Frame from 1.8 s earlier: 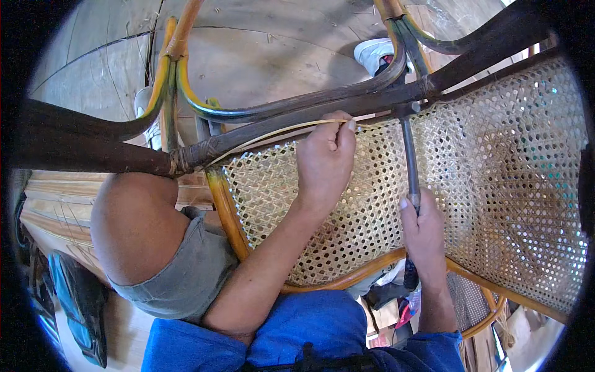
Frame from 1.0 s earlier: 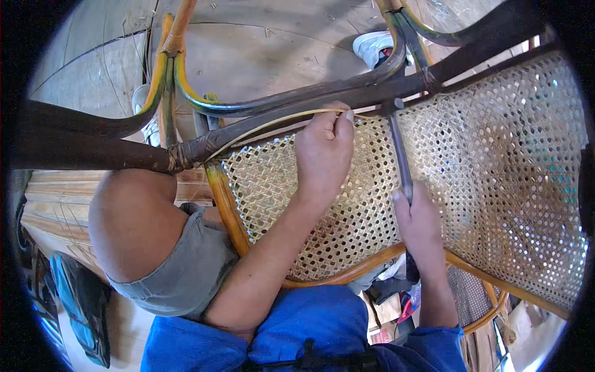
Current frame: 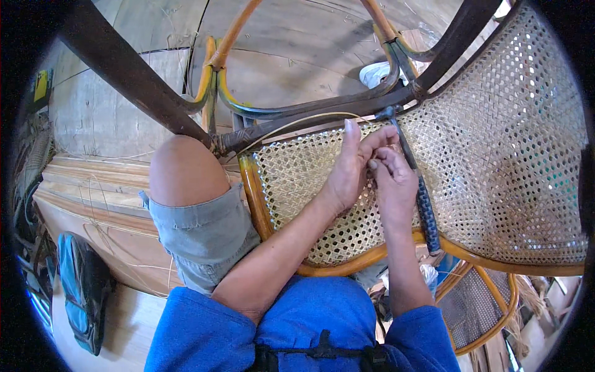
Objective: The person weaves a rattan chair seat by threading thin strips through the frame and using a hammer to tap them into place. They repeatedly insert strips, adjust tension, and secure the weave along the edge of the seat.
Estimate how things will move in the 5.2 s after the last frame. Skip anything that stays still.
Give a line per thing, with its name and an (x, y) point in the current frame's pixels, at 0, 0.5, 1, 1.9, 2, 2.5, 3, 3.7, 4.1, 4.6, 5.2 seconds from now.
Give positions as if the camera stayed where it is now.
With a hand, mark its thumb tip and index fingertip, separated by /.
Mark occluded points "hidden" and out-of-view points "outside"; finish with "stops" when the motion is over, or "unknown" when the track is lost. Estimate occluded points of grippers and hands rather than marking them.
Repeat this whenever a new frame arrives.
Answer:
black-handled scissors: hidden hidden (349, 288) (390, 274) (392, 275) (397, 264) (391, 272) hidden hidden hidden hidden
left hand: (347, 120)/(396, 134) (401, 198)/(403, 194) (397, 208)/(393, 212) (406, 227)/(401, 232) (406, 228)/(401, 233) (401, 245)/(396, 244) (402, 241)/(398, 243) (406, 196)/(406, 203) (341, 109)/(342, 111) (341, 109)/(346, 106) (341, 116)/(345, 111)
right hand: (373, 161)/(373, 155) (421, 213)/(418, 203) (355, 286)/(360, 280) (387, 269)/(389, 259) (388, 268)/(388, 260) (392, 258)/(392, 254) (391, 267)/(388, 265) (409, 214)/(407, 207) (380, 124)/(375, 119) (384, 121)/(382, 115) (382, 120)/(378, 113)

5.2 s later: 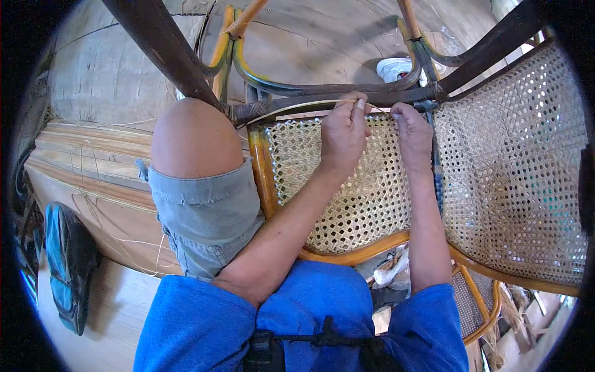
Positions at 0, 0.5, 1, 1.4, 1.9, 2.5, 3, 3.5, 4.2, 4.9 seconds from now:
hammer with blue patterned grip: (438, 177) (438, 177) (438, 177) (438, 177) (438, 177) (440, 181) (425, 177) (416, 175) (422, 172) (413, 156)
thin rattan strip: (321, 101) (314, 108) (311, 108) (312, 108) (314, 112) (318, 108) (317, 108) (319, 108) (323, 88) (323, 88)
rattan chair with woven cane seat: (442, 166) (442, 166) (442, 166) (442, 166) (442, 166) (442, 166) (442, 166) (442, 166) (442, 166) (450, 185)
left hand: (361, 104)/(365, 99) (375, 115)/(378, 121) (373, 114)/(375, 121) (373, 111)/(375, 117) (370, 114)/(370, 109) (367, 114)/(368, 112) (367, 112)/(367, 108) (365, 112)/(367, 106) (384, 183)/(382, 155) (348, 244)/(367, 209)
right hand: (399, 115)/(396, 108) (397, 119)/(392, 108) (400, 120)/(393, 109) (399, 119)/(392, 110) (402, 120)/(397, 108) (429, 189)/(438, 176) (416, 179)/(423, 183) (411, 176)/(418, 179) (421, 183)/(430, 165) (416, 161)/(418, 154)

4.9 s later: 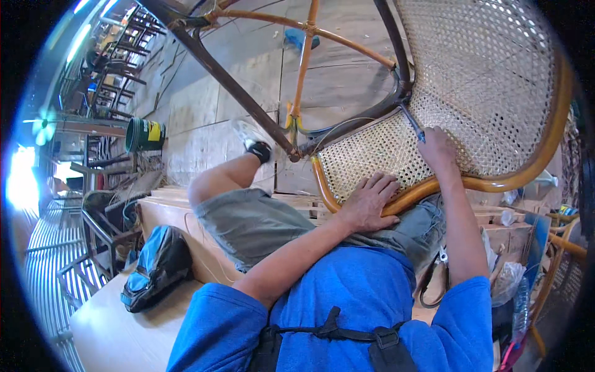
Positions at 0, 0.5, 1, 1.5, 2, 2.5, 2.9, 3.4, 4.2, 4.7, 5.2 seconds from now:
hammer with blue patterned grip: (423, 139) (431, 145) (446, 267) (419, 284) (419, 284) (419, 284) (419, 284) hidden hidden hidden hidden
bunch of small rattan pegs: hidden hidden hidden hidden hidden hidden hidden (402, 191) (387, 177) (381, 173) (382, 179)
left hand: (395, 220)/(397, 182) (395, 222)/(397, 185) (390, 215)/(392, 190) (328, 169)/(336, 164) (331, 69)/(338, 65) (283, 145)/(301, 122) (320, 91)/(340, 73) (385, 151)/(417, 167) (367, 148)/(395, 147) (361, 146)/(392, 146) (364, 143)/(405, 155)
right hand: (424, 139)/(427, 135) (430, 148)/(433, 140) (437, 275)/(443, 272) (455, 285)/(456, 284) (465, 274)/(467, 277) (469, 279)/(469, 281) (471, 284)/(470, 284) (409, 193)/(406, 196) (399, 171)/(397, 162) (397, 177)/(397, 169) (390, 180)/(384, 165)

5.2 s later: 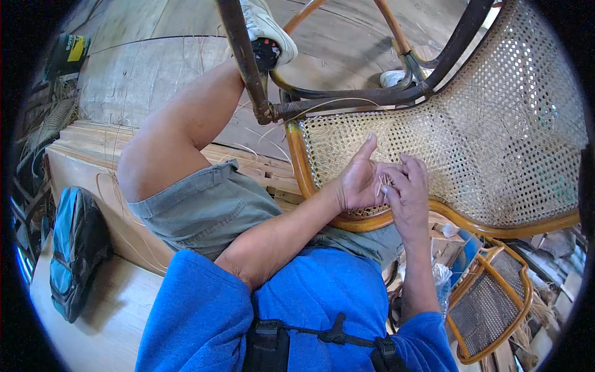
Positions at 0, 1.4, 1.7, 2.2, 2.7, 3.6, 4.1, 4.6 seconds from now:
thin rattan strip: (325, 102) (337, 98) (336, 97) (337, 98) (340, 109) (339, 114) (332, 106) (328, 97)
left hand: (370, 133)/(415, 169) (349, 97)/(350, 106) (347, 91)/(349, 99) (346, 94)/(350, 96) (378, 117)/(378, 130) (379, 126)/(376, 138) (350, 104)/(351, 111) (344, 102)/(346, 106)
right hand: (389, 188)/(390, 171) (400, 113)/(399, 110) (392, 111)/(393, 107) (389, 112)/(388, 108) (388, 111)/(388, 105) (393, 119)/(387, 113) (393, 119)/(389, 112) (394, 261)/(397, 257)

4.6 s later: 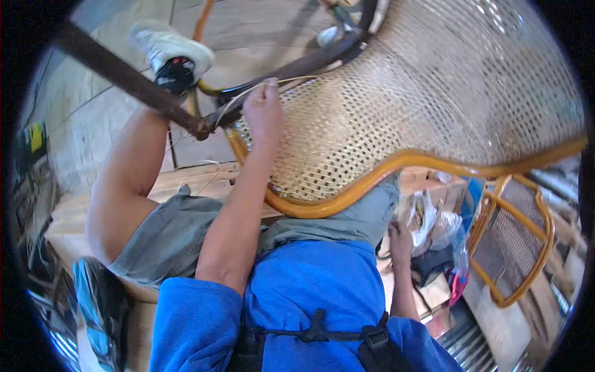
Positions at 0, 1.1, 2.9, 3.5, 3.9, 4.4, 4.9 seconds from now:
hammer with blue patterned grip: hidden (416, 230) (361, 117) (368, 110) (379, 102) (365, 88) (278, 48)
thin rattan strip: (263, 84) (252, 89) (256, 83) (257, 82) (262, 84) (263, 89) (263, 89)
left hand: (275, 84)/(280, 87) (271, 80)/(272, 81) (265, 82)/(266, 86) (266, 82)/(265, 84) (269, 88)/(275, 97) (268, 83)/(319, 92) (292, 87)/(307, 103)
right hand: (392, 227)/(394, 221) (422, 220)/(429, 214) (353, 101)/(361, 115) (357, 93)/(368, 103) (372, 96)/(384, 101) (374, 98)/(378, 82) (364, 94)/(364, 93)

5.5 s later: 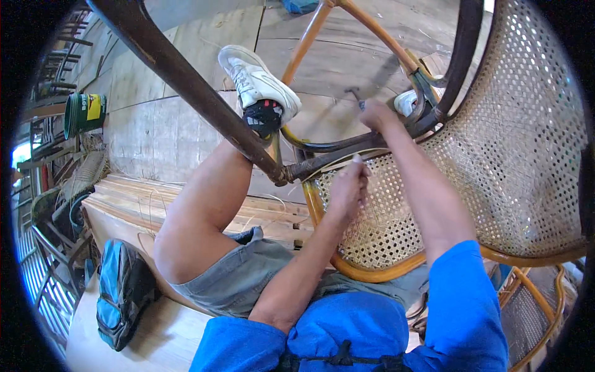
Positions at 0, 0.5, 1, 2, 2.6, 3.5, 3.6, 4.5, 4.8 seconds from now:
hammer with blue patterned grip: (363, 105) (446, 298) hidden hidden hidden hidden hidden hidden hidden
left hand: (357, 157)/(366, 176) (353, 145)/(360, 162) (372, 182)/(424, 212) (375, 176)/(429, 208) (374, 174)/(430, 204) (379, 176)/(429, 207) (378, 175)/(426, 208) (407, 208)/(414, 223) (430, 251)/(429, 254)
right hand: (362, 115)/(365, 106) (434, 300)/(441, 296) (410, 311)/(411, 310) (411, 228)/(411, 220) (407, 232)/(411, 220) (403, 230)/(408, 215) (404, 228)/(408, 215) (426, 245)/(425, 239) (437, 254)/(433, 252)

